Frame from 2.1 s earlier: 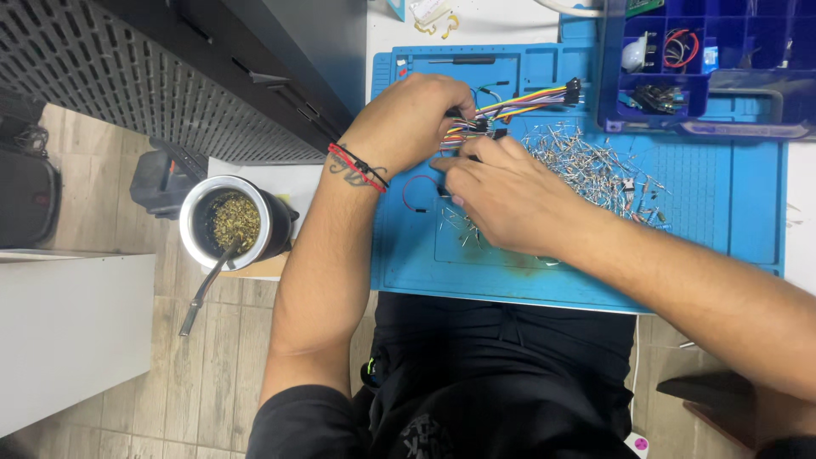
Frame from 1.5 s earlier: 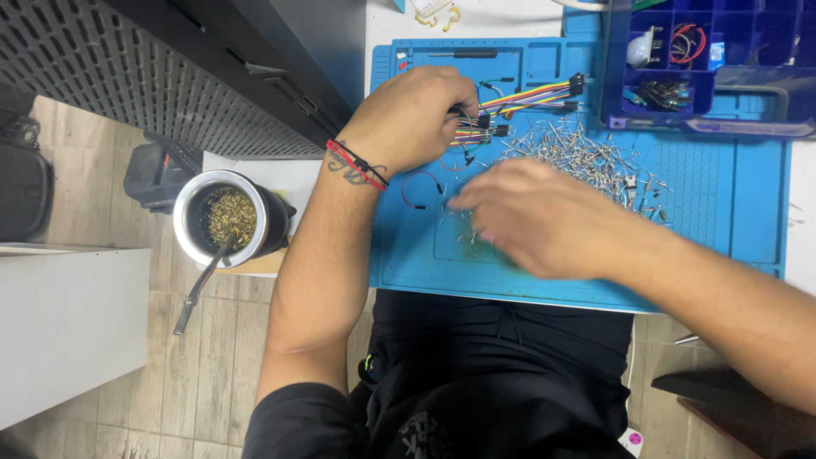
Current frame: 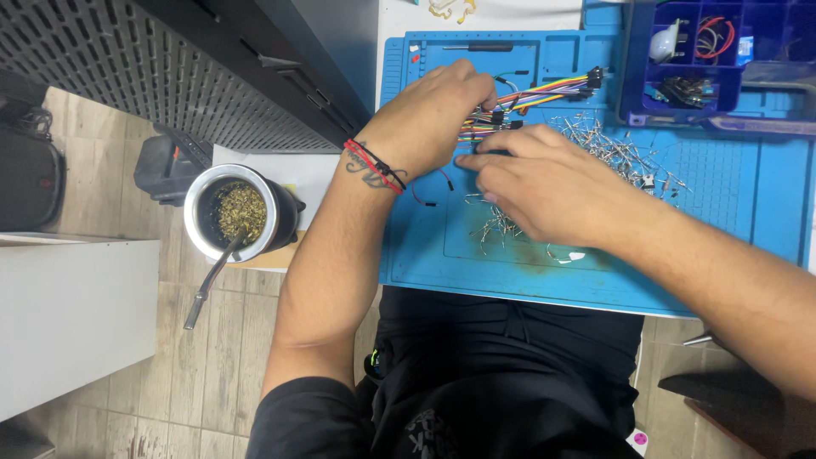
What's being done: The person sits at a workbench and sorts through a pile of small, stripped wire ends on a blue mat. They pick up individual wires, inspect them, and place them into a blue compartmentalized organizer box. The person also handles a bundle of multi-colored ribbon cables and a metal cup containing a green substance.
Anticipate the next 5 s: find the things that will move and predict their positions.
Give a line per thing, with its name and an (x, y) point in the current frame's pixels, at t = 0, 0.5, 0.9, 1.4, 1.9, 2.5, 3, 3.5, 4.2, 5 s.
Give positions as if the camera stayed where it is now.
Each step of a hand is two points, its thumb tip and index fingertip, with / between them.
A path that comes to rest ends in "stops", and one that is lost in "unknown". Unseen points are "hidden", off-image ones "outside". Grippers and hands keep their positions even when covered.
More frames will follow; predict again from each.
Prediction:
small black component with wire leads: hidden hidden hidden hidden hidden hidden (602, 163) (624, 149) (633, 149) (633, 149)
left hand: (452, 133)/(484, 113) (455, 152)/(499, 110) (492, 120)/(521, 114) (516, 225)/(555, 194) (512, 207)/(524, 179) (497, 192)/(514, 174) (578, 179)/(597, 135) (620, 149)/(635, 140) (623, 157)/(633, 145) (627, 147)/(637, 138)
right hand: (490, 195)/(474, 176) (504, 209)/(503, 209) (528, 232)/(526, 226) (634, 263)/(635, 267) (563, 248)/(569, 246) (559, 214)/(552, 203) (606, 160)/(613, 165) (619, 151)/(627, 153) (626, 149)/(640, 148) (627, 149)/(641, 150)

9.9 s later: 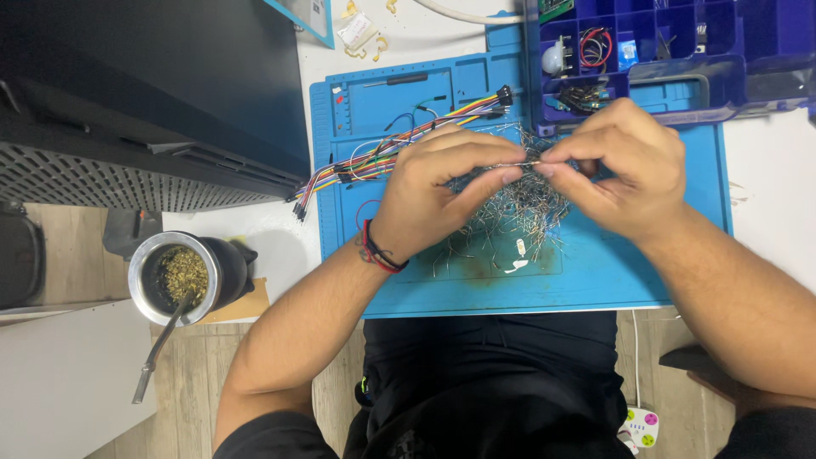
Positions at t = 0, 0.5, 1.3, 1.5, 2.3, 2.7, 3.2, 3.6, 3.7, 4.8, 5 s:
left hand: (517, 179)/(520, 164) (509, 174)/(520, 173) (507, 160)/(495, 107) (493, 148)/(489, 113) (467, 177)/(472, 182) (474, 159)/(476, 162) (506, 167)/(504, 161) (512, 167)/(516, 163) (509, 167)/(517, 164) (507, 163)/(518, 161) (507, 161)/(516, 157)

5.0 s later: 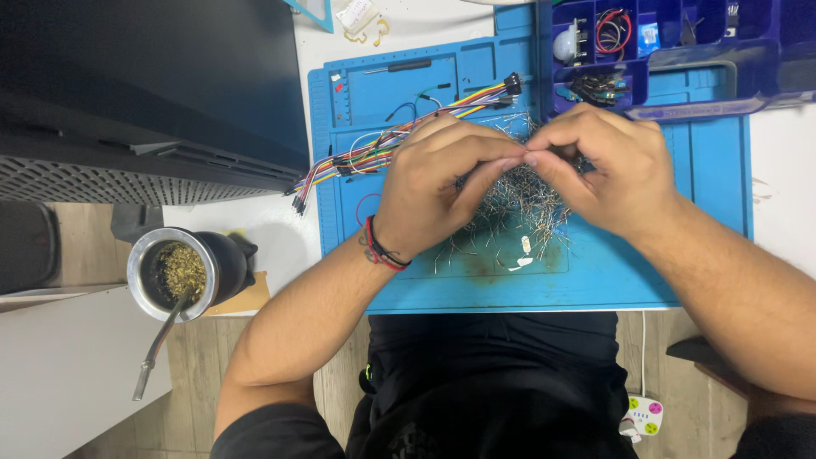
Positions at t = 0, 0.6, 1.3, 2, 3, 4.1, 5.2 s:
thin wire-lead resistor: (525, 153) (523, 154) (520, 159) (524, 157) (524, 161) stops
left hand: (511, 161)/(521, 156) (509, 160)/(516, 162) (509, 161)/(515, 158) (507, 163)/(507, 169) (511, 159)/(513, 158) stops
right hand: (527, 149)/(540, 147) (530, 146)/(539, 148) (529, 151)/(536, 160) (546, 144)/(542, 146) (532, 157)/(537, 151) stops

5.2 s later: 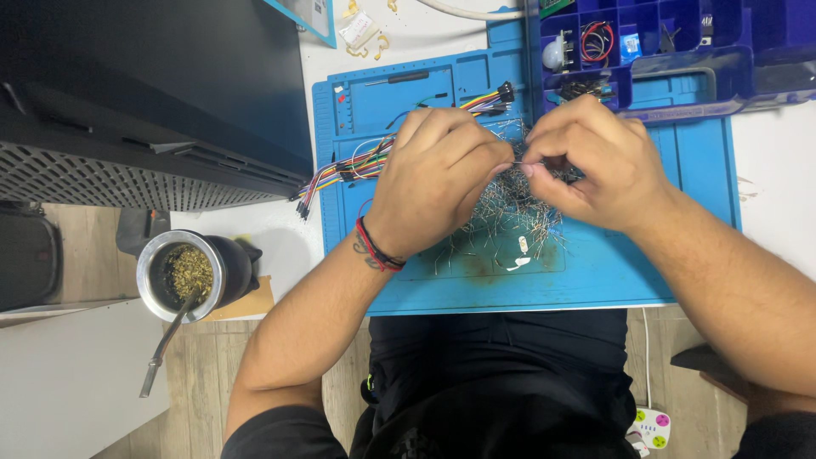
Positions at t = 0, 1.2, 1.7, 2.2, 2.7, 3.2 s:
left hand: (504, 156)/(507, 157) (508, 163)/(507, 162) (512, 158)/(501, 122) (502, 149)/(497, 131) (483, 180)/(496, 149) (490, 164)/(484, 168)
right hand: (526, 157)/(532, 154) (532, 155)/(546, 156) (600, 90)/(603, 102) outside/(741, 15) (561, 118)/(571, 124) (554, 123)/(567, 131)

